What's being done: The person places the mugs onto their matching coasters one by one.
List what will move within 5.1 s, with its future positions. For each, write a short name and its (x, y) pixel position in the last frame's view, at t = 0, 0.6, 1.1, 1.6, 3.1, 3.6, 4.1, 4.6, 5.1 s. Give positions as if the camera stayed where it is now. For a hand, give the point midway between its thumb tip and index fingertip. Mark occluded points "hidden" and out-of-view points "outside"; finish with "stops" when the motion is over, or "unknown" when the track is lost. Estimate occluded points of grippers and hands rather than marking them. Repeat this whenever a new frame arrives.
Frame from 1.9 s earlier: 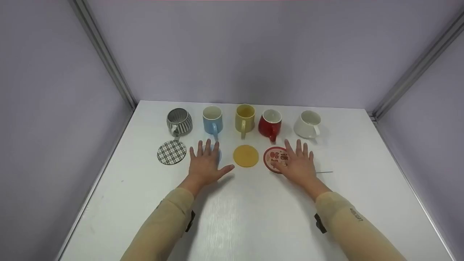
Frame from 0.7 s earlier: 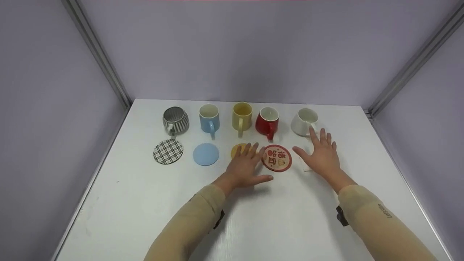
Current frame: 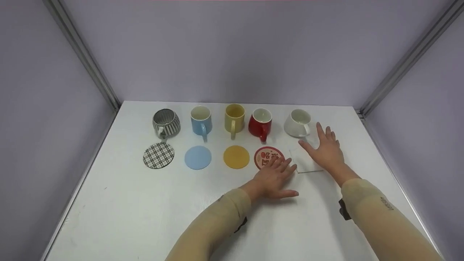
left hand: (297, 179) (305, 188) unknown

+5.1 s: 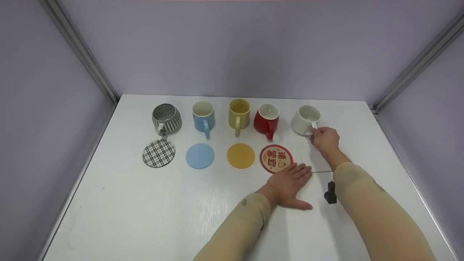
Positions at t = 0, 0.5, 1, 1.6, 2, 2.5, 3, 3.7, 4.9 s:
white mug: (306, 120) (305, 122) (306, 121) (310, 121) (311, 125) (315, 128) (318, 135) (321, 142) (320, 146)
right hand: (312, 131) (313, 132) (314, 132) (318, 134) (320, 137) (324, 141) (326, 147) (329, 155) (329, 160)

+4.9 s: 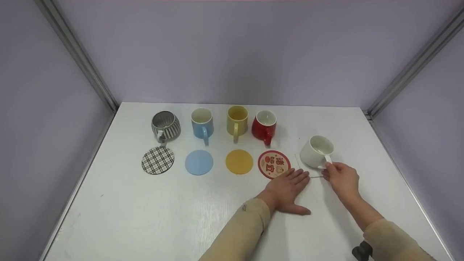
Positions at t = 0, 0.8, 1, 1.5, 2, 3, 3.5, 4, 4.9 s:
right hand: (326, 165) (326, 168) (325, 169) (325, 170) (326, 172) (327, 173) (326, 173) (326, 173) (333, 142)

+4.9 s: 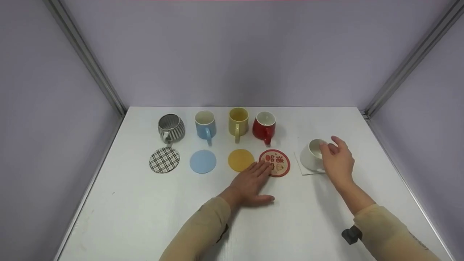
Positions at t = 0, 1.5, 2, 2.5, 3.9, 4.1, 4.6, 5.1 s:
right hand: (328, 139) (276, 131) (273, 132) (272, 132) (267, 133) stops

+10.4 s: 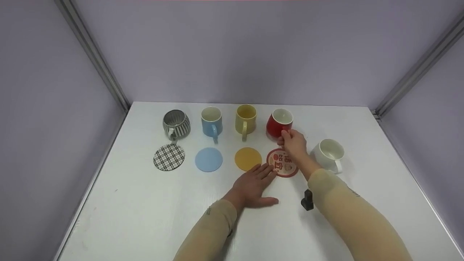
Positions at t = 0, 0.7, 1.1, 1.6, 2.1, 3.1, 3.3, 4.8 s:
red mug: (280, 124) (282, 125) (284, 127) (288, 133) (289, 141) (291, 148) (291, 150) (289, 153)
right hand: (281, 133) (284, 136) (287, 138) (291, 145) (292, 153) (293, 161) (293, 162) (292, 166)

